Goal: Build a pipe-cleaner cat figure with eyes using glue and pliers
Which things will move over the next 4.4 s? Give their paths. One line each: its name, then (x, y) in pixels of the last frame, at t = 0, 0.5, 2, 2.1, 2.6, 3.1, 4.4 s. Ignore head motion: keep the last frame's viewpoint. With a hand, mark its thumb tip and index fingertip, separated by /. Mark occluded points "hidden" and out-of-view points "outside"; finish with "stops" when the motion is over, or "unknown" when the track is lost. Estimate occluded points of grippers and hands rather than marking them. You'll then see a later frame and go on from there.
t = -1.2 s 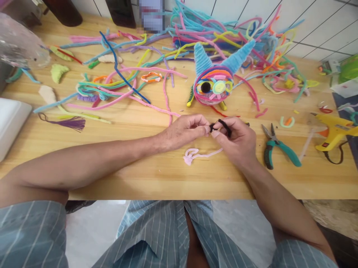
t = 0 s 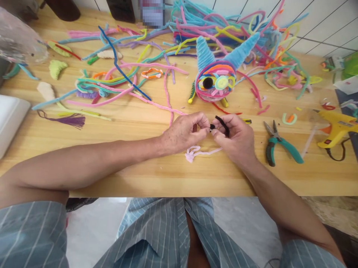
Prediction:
black pipe cleaner strand: (223, 123) (225, 124) (225, 120) (224, 121) (255, 114) (253, 113) hidden
small black pipe cleaner coil: (212, 127) (213, 126) (212, 125) (212, 125) (207, 122) (208, 118) (218, 121)
left hand: (206, 132)/(205, 132) (209, 130)/(206, 131) (217, 129)/(207, 127) (217, 130)/(207, 128) (210, 126)/(203, 124) (212, 122)/(209, 124) (218, 125)/(215, 126)
right hand: (209, 132)/(213, 124) (210, 132)/(214, 123) (213, 127)/(214, 125) (213, 127)/(214, 128) (261, 107)/(247, 115) (251, 116)/(252, 111) (222, 124)/(221, 124)

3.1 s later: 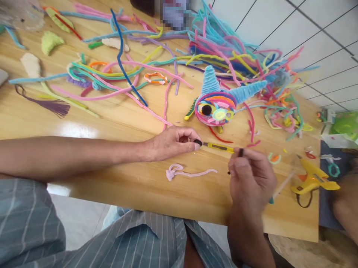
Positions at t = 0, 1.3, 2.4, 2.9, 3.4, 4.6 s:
black pipe cleaner strand: (239, 155) hidden hidden hidden hidden (219, 155)
small black pipe cleaner coil: (198, 142) (205, 151) (203, 153) (203, 155) (199, 154) (201, 153)
left hand: (200, 149)/(198, 147) (204, 155)/(201, 154) (208, 167)/(197, 159) (205, 163)/(195, 157) (203, 163)/(197, 157) (201, 161)/(196, 156)
right hand: (237, 156)/(240, 152) (208, 156)/(208, 153) (207, 152)/(205, 155) (205, 155)/(204, 154) (201, 155)/(205, 154) unknown

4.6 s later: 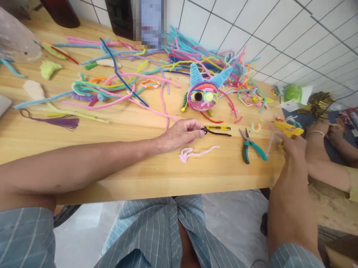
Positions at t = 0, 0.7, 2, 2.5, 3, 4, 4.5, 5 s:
small black pipe cleaner coil: (204, 130) (199, 122) stops
yellow hot glue gun: hidden (241, 117) (233, 122) stops
left hand: (206, 135)/(201, 135) (201, 124)/(197, 126) stops

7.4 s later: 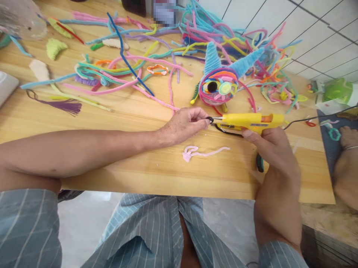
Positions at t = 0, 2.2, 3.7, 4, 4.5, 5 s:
black pipe cleaner strand: (228, 133) (228, 133) (224, 119) (221, 119) (219, 120) (218, 121)
yellow hot glue gun: (251, 121) hidden (306, 131) stops
left hand: (209, 123)/(205, 125) (214, 129)/(206, 127) (214, 123)/(206, 122) stops

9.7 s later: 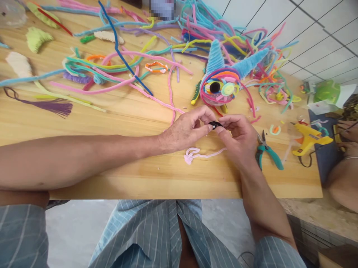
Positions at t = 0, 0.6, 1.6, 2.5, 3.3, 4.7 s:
black pipe cleaner strand: (220, 125) (220, 125) (222, 128) (219, 124) (220, 125) (225, 132)
right hand: (216, 128)/(218, 121) (216, 127)/(217, 122) (219, 126)/(217, 122) (217, 127)/(216, 123) (217, 127)/(216, 122) (234, 116)/(231, 123)

